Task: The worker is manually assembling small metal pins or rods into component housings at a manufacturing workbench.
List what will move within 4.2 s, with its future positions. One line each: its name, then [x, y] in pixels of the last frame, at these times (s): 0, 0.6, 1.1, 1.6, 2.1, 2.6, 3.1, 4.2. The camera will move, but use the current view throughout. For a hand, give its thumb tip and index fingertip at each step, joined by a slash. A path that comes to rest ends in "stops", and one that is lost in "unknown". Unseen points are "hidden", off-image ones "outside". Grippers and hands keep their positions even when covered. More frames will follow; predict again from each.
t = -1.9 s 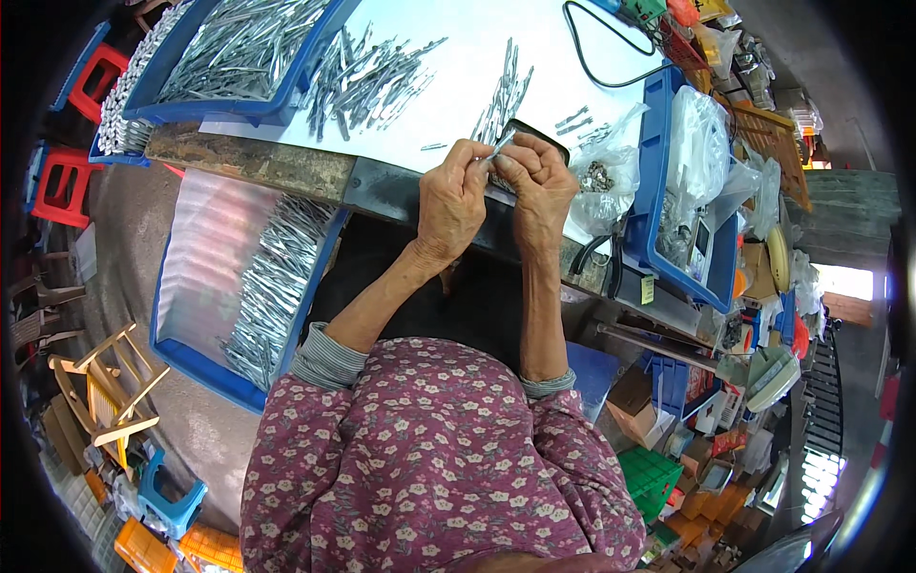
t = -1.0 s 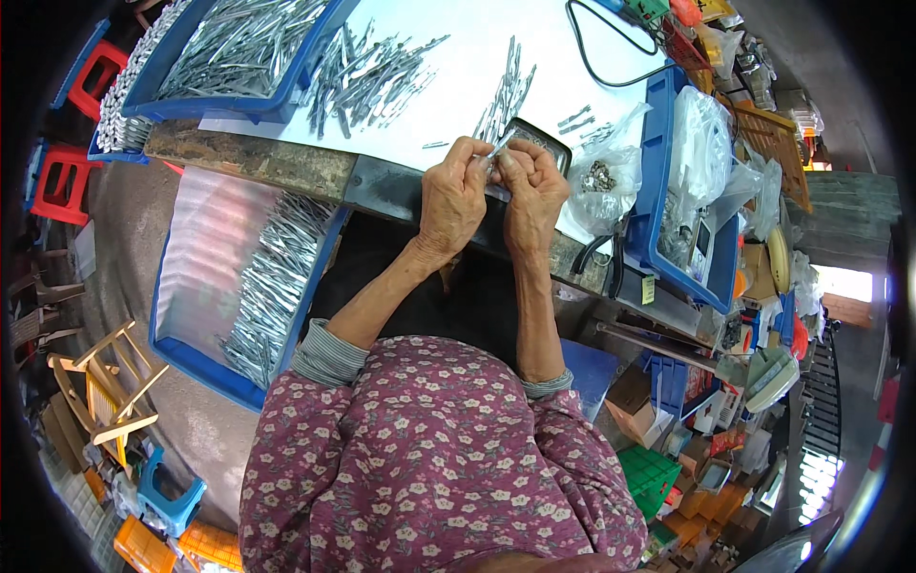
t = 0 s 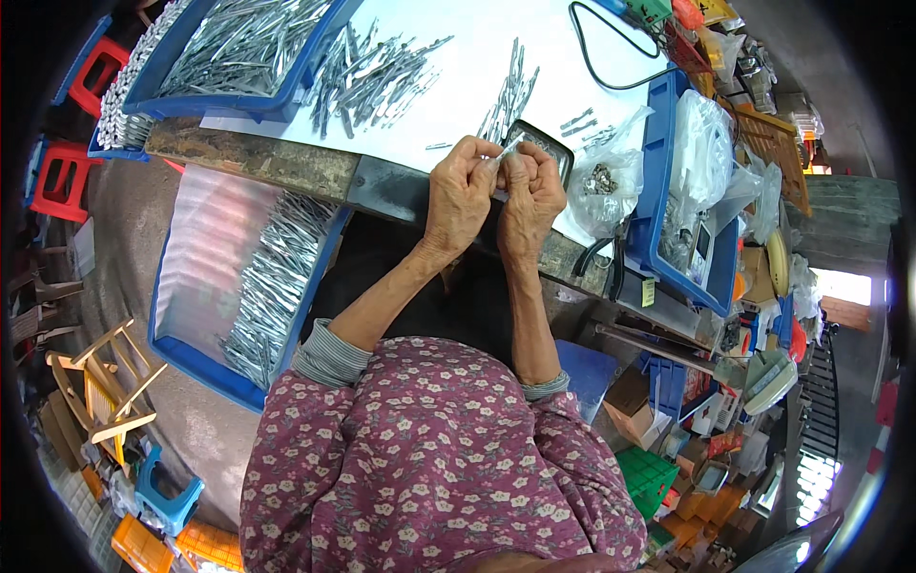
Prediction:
left hand: [494, 161]/[500, 160] [495, 163]/[501, 161] [497, 161]/[502, 161] [499, 162]/[502, 164] [488, 151]/[496, 153] [350, 73]/[356, 65] [470, 125]/[470, 119] [477, 133]/[476, 111]
right hand: [515, 155]/[518, 149] [520, 153]/[516, 144] [522, 154]/[523, 142] [516, 151]/[533, 133] [525, 149]/[527, 132] [539, 170]/[539, 156] [539, 176]/[541, 164] [528, 167]/[530, 164]

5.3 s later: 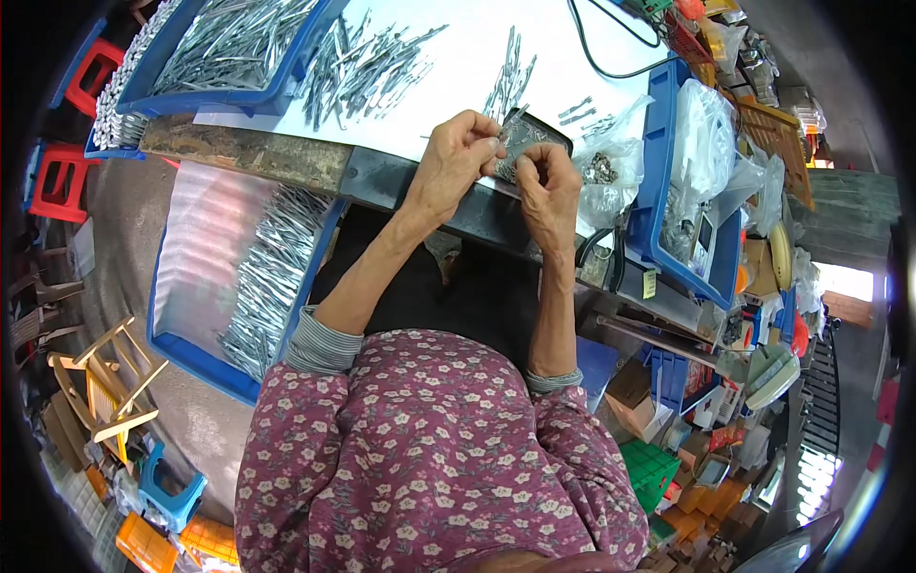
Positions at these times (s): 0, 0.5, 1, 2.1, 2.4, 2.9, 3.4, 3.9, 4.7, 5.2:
slim silver metal housing: [508, 126] [507, 131] [495, 131] [495, 132] [497, 127] [497, 139] [497, 142] [498, 144] [502, 148] [505, 149]
left hand: [499, 142]/[505, 137] [508, 149]/[507, 136] [494, 151]/[497, 138] [493, 149]/[498, 140] [493, 144]/[504, 140] [490, 152]/[495, 146] [490, 156]/[493, 149] [490, 157]/[494, 151] [488, 162]/[494, 155] [489, 165]/[494, 157]
right hand: [524, 158]/[528, 160] [511, 166]/[518, 166] [504, 167]/[509, 164] [513, 167]/[513, 165] [520, 164]/[519, 164] [517, 164]/[515, 165] stops

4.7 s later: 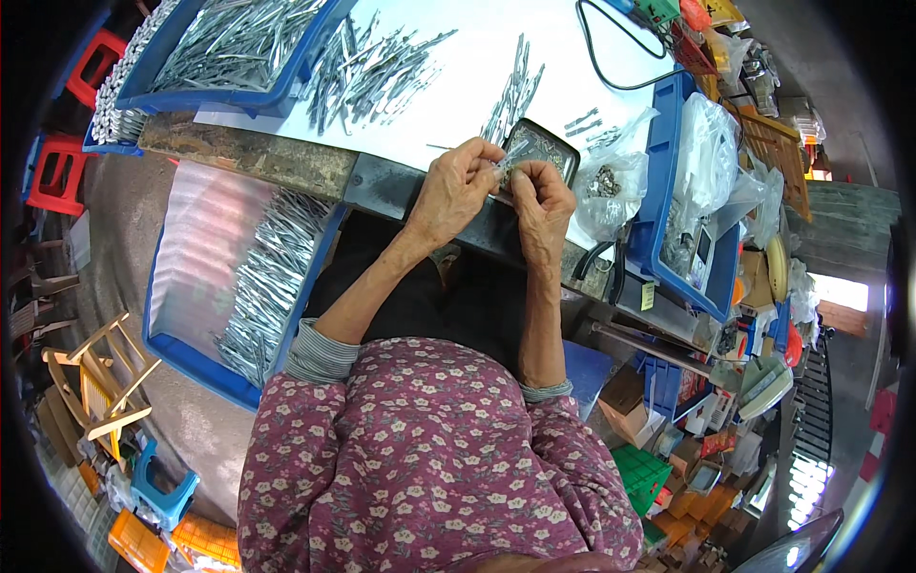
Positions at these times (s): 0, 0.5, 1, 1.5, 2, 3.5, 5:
right hand: [517, 175]/[514, 177] [517, 174]/[514, 175] [518, 173]/[514, 175] [517, 174]/[514, 175] [519, 174]/[516, 176] [516, 175]/[513, 177] [512, 156]/[510, 163]

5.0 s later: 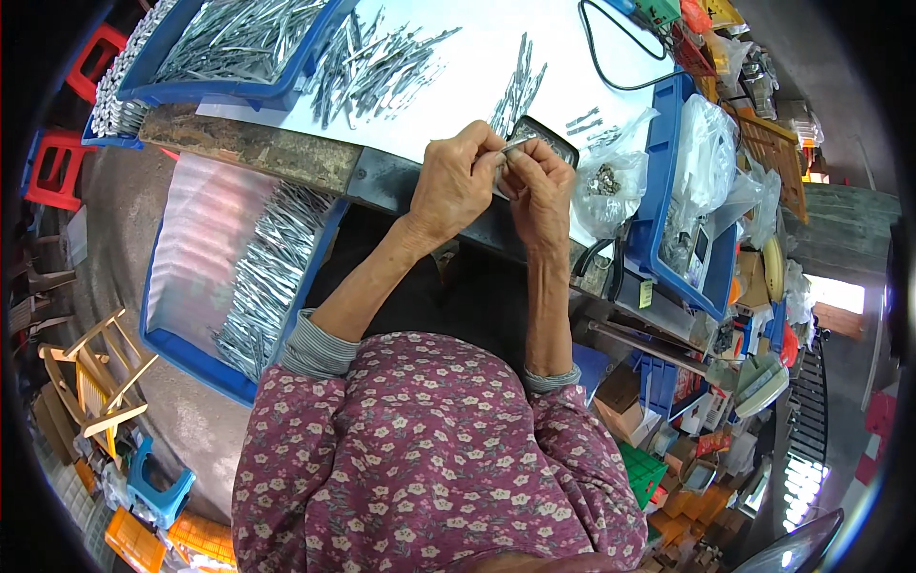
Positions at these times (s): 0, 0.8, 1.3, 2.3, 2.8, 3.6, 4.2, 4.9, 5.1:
slim silver metal housing: [511, 148] [509, 151] [491, 151] [491, 152] [482, 148] [506, 156] [511, 159] [509, 146] [508, 146]
right hand: [515, 152]/[513, 160] [516, 160]/[511, 163] [563, 168]/[552, 159] [596, 173]/[601, 177] [598, 178]/[598, 177] [513, 170]/[522, 161] [518, 166]/[534, 151] [511, 154]/[522, 141] [513, 153]/[522, 145]

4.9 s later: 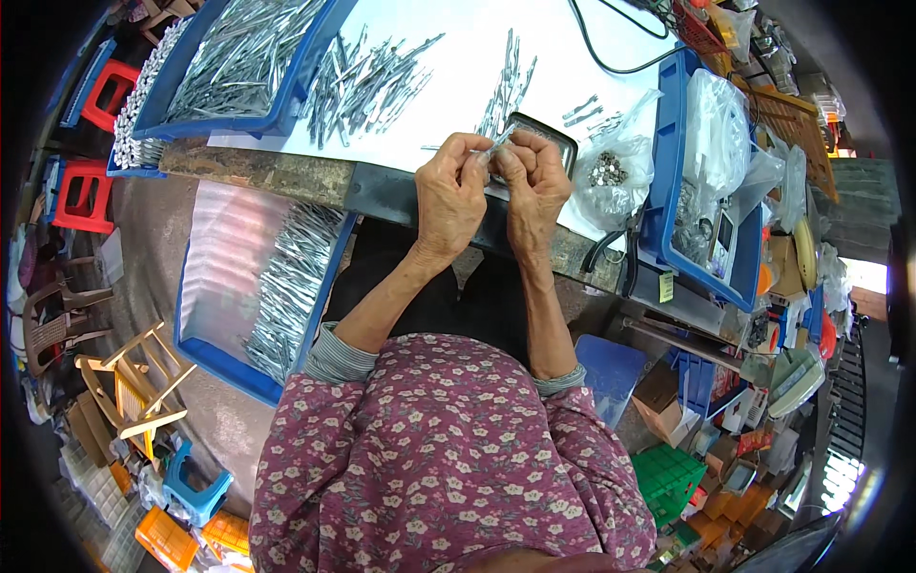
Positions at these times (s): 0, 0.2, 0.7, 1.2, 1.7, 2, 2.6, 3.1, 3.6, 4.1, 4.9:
slim silver metal housing: [497, 145] [496, 145] [499, 147] [493, 154] [518, 172] [517, 154] [490, 153] hidden hidden hidden hidden
thin dark metal pin: [429, 148] [429, 148] [429, 148] [429, 148] [429, 148] [429, 148] [429, 148] [464, 159] [504, 175] [547, 194] hidden
left hand: [482, 155]/[489, 148] [486, 153]/[490, 147] [489, 151]/[495, 145] [493, 157]/[498, 155] [510, 171]/[514, 168] [502, 167]/[506, 164] [480, 155]/[481, 154] [345, 77]/[356, 63] [387, 68]/[395, 56] [568, 94]/[569, 91] [574, 120]/[578, 117]
right hand: [500, 153]/[512, 138] [501, 152]/[511, 142] [515, 141]/[509, 133] [510, 150]/[524, 135] [532, 151]/[541, 140] [519, 155]/[532, 134] [503, 131]/[507, 111] [442, 153]/[436, 139] [442, 141]/[440, 123] [545, 190]/[533, 181] [548, 203]/[541, 185]

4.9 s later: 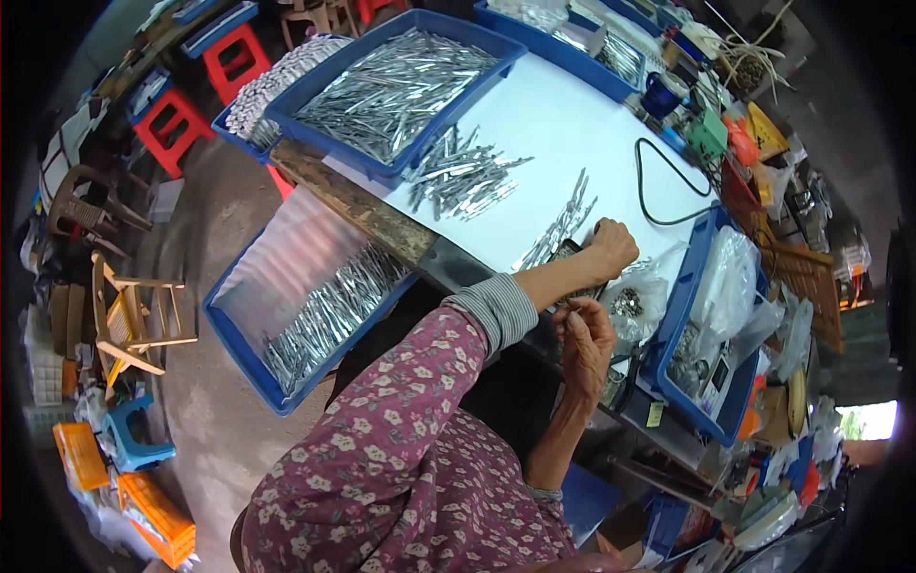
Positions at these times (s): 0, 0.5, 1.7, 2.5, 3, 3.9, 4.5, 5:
short silver metal piece: [619, 234] [618, 226] [541, 283] [530, 292] [468, 325] [475, 319] [471, 320] [469, 336]
thin dark metal pin: hidden hidden [566, 261] [539, 272] hidden hidden hidden hidden
left hand: [613, 258]/[616, 256] [610, 236]/[614, 231] [538, 286]/[545, 280] [522, 290]/[527, 286] [456, 333]/[461, 334] [470, 327]/[469, 333] [467, 325]/[471, 321] [452, 342]/[463, 337]
right hand: [574, 315]/[573, 300] [591, 311]/[592, 299] [573, 262]/[570, 260] [557, 266]/[549, 269] [548, 303]/[546, 296] [548, 310]/[548, 302] [532, 309]/[534, 304] [531, 308]/[533, 303]

